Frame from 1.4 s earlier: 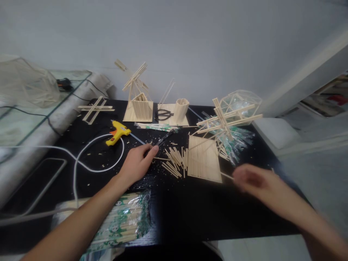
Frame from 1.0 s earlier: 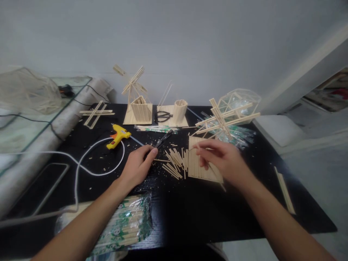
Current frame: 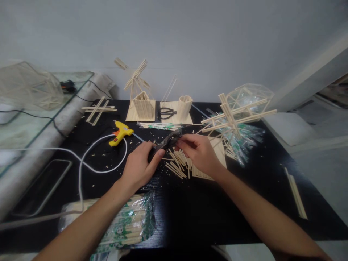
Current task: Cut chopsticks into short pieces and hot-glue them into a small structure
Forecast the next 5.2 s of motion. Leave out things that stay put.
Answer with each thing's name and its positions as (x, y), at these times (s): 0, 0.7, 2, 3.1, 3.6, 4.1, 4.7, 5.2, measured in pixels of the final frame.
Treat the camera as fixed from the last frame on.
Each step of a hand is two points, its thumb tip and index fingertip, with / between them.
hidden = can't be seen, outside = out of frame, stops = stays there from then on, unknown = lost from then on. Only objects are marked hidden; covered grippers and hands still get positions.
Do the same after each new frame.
black cutting shears: (165, 141) (166, 143) (166, 143) (165, 141) (153, 137) (124, 135) (127, 134) (138, 136)
wooden chopstick: hidden hidden hidden hidden (165, 165) (148, 138) (148, 145) (156, 154)
left hand: (162, 150)/(157, 153) (163, 150)/(154, 158) (161, 152)/(158, 152) (160, 145)/(153, 165) (160, 144)/(162, 156) (120, 126)/(143, 133) (142, 135)/(145, 135) (153, 141)/(156, 142)
right hand: (176, 141)/(176, 150) (174, 142)/(177, 153) (174, 143)/(175, 154) (173, 143)/(170, 151) (181, 134)/(183, 135) (176, 147)/(180, 152) (180, 156)/(178, 156) (161, 174)/(163, 168)

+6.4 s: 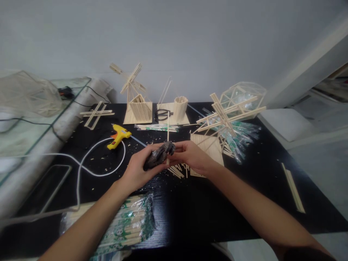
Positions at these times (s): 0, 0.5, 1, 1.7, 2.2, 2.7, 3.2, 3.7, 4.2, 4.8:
black cutting shears: (160, 154) (151, 143) (155, 144) (160, 148) (156, 147) (156, 147) (161, 142) stops
wooden chopstick: (168, 133) (173, 124) (166, 126) (160, 126) (158, 127) (157, 125) stops
short chopstick piece: (168, 161) (174, 146) hidden hidden hidden hidden hidden hidden hidden hidden
left hand: (166, 166)/(165, 149) (157, 152)/(155, 149) (153, 151)/(149, 144) (152, 157)/(149, 158) (153, 153)/(147, 155) (159, 151)/(150, 158) (156, 149)/(152, 159) (158, 149)/(150, 157) (157, 150)/(149, 158) (157, 151)/(148, 161)
right hand: (165, 157)/(165, 155) (169, 149)/(171, 148) (173, 146)/(171, 148) (175, 147)/(175, 154) (175, 146)/(173, 148) (180, 153)/(178, 153) (171, 144)/(172, 147) (172, 143)/(174, 144) (173, 144)/(174, 149) (172, 146)/(175, 151)

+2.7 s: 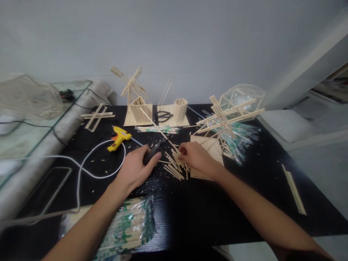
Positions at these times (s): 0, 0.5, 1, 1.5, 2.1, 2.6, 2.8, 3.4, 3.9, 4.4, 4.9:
black cutting shears: (156, 149) (161, 144) (161, 144) (162, 145) (162, 145) (167, 159) (170, 162) (150, 136) (139, 134) (146, 135) (146, 136)
wooden chopstick: (157, 127) (158, 124) (158, 123) (159, 124) (157, 125) (172, 135) (174, 139) (168, 143) (158, 161) (161, 169) (161, 167)
left hand: (159, 153)/(150, 160) (157, 151)/(152, 160) (158, 151)/(151, 159) (157, 152)/(149, 160) (157, 153)/(149, 163) (166, 162)/(154, 169) (168, 165)/(157, 171) (155, 146)/(150, 153) (153, 147)/(150, 150) (158, 151)/(154, 155) (159, 151)/(154, 154)
right hand: (180, 154)/(179, 155) (171, 146)/(172, 148) (173, 145)/(174, 146) (173, 146)/(174, 151) (172, 148)/(175, 152) (174, 148)/(174, 151) (173, 153)/(176, 156) (168, 158)/(174, 160) (165, 177)/(165, 170) (161, 168)/(162, 165) (159, 171)/(161, 171)

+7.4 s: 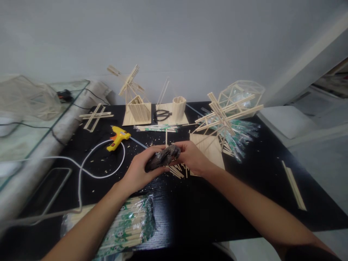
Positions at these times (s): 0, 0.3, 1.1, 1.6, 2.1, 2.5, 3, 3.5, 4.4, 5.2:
black cutting shears: (163, 157) (163, 157) (161, 154) (155, 146) (158, 147) (159, 148) (158, 148) (153, 148) (166, 157) (156, 144)
wooden chopstick: (166, 139) (166, 139) (169, 136) (171, 136) (170, 136) (169, 137) (167, 136) (167, 138) (176, 146) hidden
left hand: (168, 168)/(167, 150) (168, 168)/(167, 152) (166, 164)/(162, 151) (153, 152)/(150, 148) (155, 153)/(152, 150) (152, 157)/(148, 158) (150, 158)/(146, 158) (156, 151)/(144, 155) (165, 159)/(152, 167) (156, 147)/(144, 163)
right hand: (164, 155)/(166, 155) (163, 158)/(165, 154) (165, 150)/(167, 150) (175, 142)/(171, 143) (175, 143)/(172, 144) (175, 144)/(174, 149) (174, 146)/(173, 151) (180, 153)/(177, 153) (174, 145)/(172, 150) (173, 149)/(175, 154)

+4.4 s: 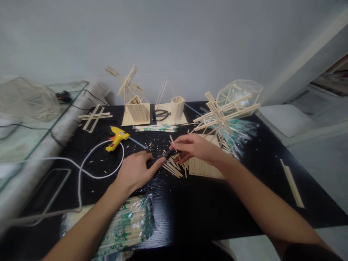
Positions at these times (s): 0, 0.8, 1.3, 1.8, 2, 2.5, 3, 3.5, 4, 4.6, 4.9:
black cutting shears: (165, 157) (155, 144) (154, 140) (152, 143) (154, 140) (151, 140) (164, 138) (166, 133) (165, 139) stops
yellow hot glue gun: (118, 136) (118, 136) (118, 136) (118, 136) (118, 136) (118, 136) (118, 136) (118, 136) (119, 135) (115, 132) (124, 128)
left hand: (164, 158)/(151, 167) (155, 147)/(144, 163) (154, 145)/(145, 163) (152, 146)/(150, 160) (152, 146)/(150, 160) (154, 148)/(146, 143) (164, 146)/(156, 136) (160, 138)/(157, 130) (120, 143)/(110, 137) (121, 137)/(114, 136) (133, 132)/(132, 132)
right hand: (173, 145)/(171, 149) (172, 148)/(174, 153) (177, 155)/(178, 160) (239, 161)/(240, 163) (238, 149)/(239, 149) (200, 174)/(200, 176) (181, 175)/(176, 167) (183, 174)/(177, 169) (184, 172)/(177, 165) stops

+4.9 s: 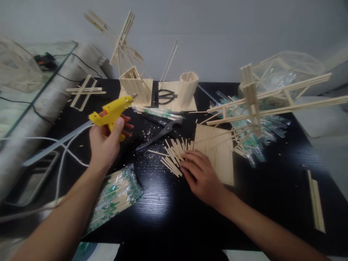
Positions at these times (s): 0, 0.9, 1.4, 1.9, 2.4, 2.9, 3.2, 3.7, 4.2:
yellow hot glue gun: (113, 112) (145, 134) (146, 134) (146, 133) (147, 135) stops
left hand: (124, 118)/(125, 118) (151, 141)/(150, 150) (152, 141)/(151, 148) (152, 143)/(149, 150) (153, 145)/(147, 153) (154, 145)/(147, 153) (155, 147)/(147, 154) (154, 146)/(146, 154) (155, 146)/(149, 151)
right hand: (185, 169)/(178, 165) (180, 184)/(174, 182) (178, 184)/(173, 179) (178, 185)/(172, 180) (178, 183)/(173, 179) (176, 183)/(171, 179) (176, 182)/(171, 183) (176, 181)/(171, 176) (175, 181)/(169, 177)

